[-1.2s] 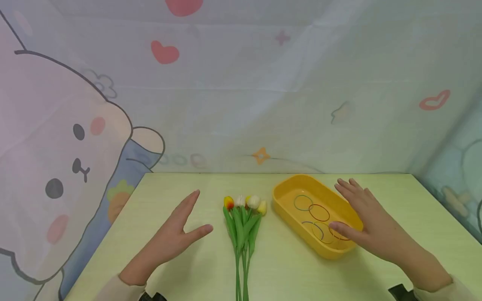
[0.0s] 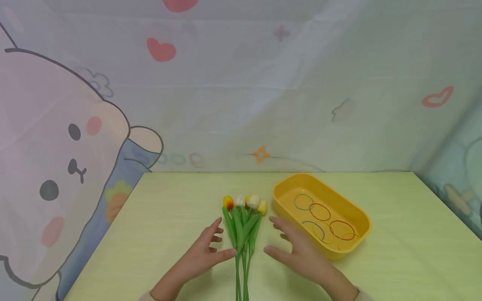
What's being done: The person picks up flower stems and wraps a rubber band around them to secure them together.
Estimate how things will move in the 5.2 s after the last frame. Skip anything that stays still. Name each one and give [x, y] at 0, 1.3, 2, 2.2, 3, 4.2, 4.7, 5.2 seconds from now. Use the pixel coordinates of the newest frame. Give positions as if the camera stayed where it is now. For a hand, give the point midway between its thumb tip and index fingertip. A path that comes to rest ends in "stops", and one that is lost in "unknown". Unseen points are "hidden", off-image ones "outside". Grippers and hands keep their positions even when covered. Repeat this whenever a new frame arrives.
left hand: [227, 227] [235, 239] [237, 242] [237, 242] [237, 242] [243, 251] [245, 257] [246, 254]
right hand: [263, 226] [251, 246] [247, 251] [245, 253] [244, 252] [241, 256] stops

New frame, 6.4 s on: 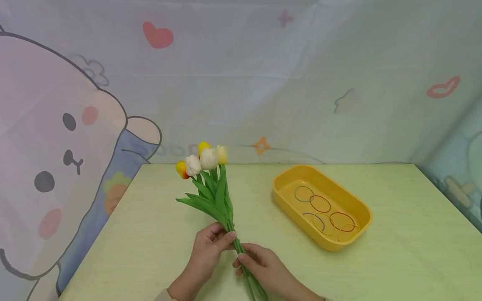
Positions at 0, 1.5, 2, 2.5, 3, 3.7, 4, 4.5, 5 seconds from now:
bunch of artificial tulips: [224, 216] [238, 206] [237, 205] [238, 206] [234, 205] [237, 207] stops
left hand: [236, 226] [251, 216] stops
right hand: [235, 245] [247, 240] [247, 242] [249, 238] [297, 201] [305, 207] [305, 214] [308, 219] [307, 219]

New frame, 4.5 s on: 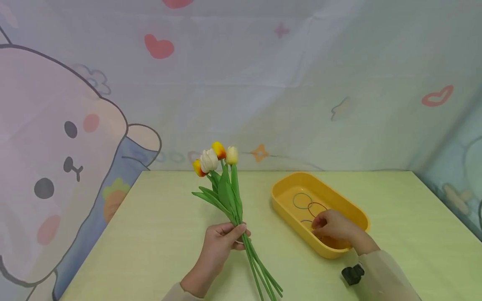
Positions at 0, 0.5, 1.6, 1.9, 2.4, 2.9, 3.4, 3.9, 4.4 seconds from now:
bunch of artificial tulips: [235, 215] [235, 215] [234, 215] [235, 215] [226, 209] [208, 200] [192, 194] [187, 193] [193, 195]
yellow rubber band: [319, 232] [318, 231] [317, 223] [313, 219] [300, 224] [284, 241] [276, 258] [272, 261] [267, 257]
left hand: [246, 223] [246, 224] [246, 224] [246, 223] [239, 218] [223, 206] [209, 199] [205, 197] [211, 200]
right hand: [307, 227] [306, 227] [306, 215] [304, 210] [294, 214] [283, 234] [276, 249] [270, 251] [263, 250]

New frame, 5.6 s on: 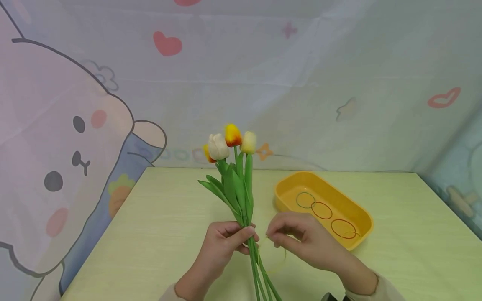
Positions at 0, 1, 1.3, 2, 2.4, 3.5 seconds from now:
bunch of artificial tulips: [243, 213] [261, 229] [265, 234] [243, 227] [233, 219] [232, 195]
yellow rubber band: [272, 255] [275, 251] [278, 249] [276, 259] [268, 254] [257, 234]
left hand: [254, 226] [269, 244] [270, 250] [246, 246] [237, 236] [248, 204]
right hand: [267, 232] [271, 218] [276, 213] [306, 239] [305, 238] [259, 235]

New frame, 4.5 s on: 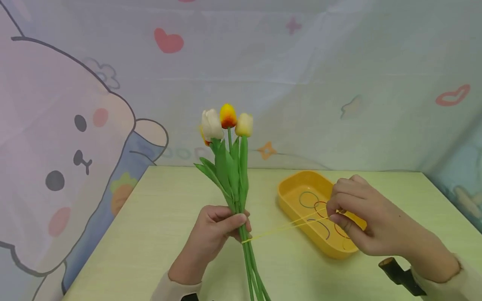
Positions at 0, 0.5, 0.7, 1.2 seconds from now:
bunch of artificial tulips: [238, 201] [228, 199] [224, 195] [237, 198]
yellow rubber band: [280, 228] [254, 228] [250, 229] [256, 226]
left hand: [249, 216] [241, 204] [239, 199] [251, 206]
right hand: [322, 216] [265, 237] [245, 243] [256, 233]

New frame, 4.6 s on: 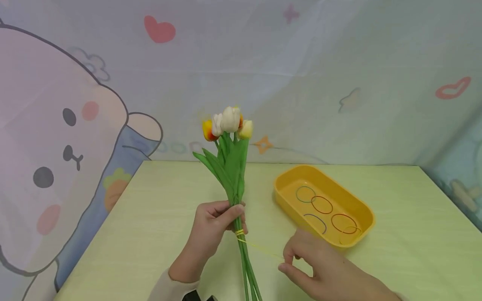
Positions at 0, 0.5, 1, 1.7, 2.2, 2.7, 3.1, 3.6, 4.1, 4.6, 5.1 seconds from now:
bunch of artificial tulips: [234, 196] [237, 199] [235, 200] [237, 202] [242, 203] [251, 210] [258, 217] [264, 222] [261, 218] stops
yellow rubber band: [250, 242] [244, 244] [243, 243] [244, 244] [247, 250] [253, 256] [256, 259] [262, 264] [259, 259] [259, 260] [259, 256]
left hand: [245, 207] [243, 206] [242, 205] [244, 207] [248, 210] [258, 221] [262, 230] [266, 236] [264, 231] stops
right hand: [278, 261] [274, 280] [265, 292] outside [269, 276] [272, 255] [270, 243] [274, 241] [262, 254] [259, 260] [260, 259]

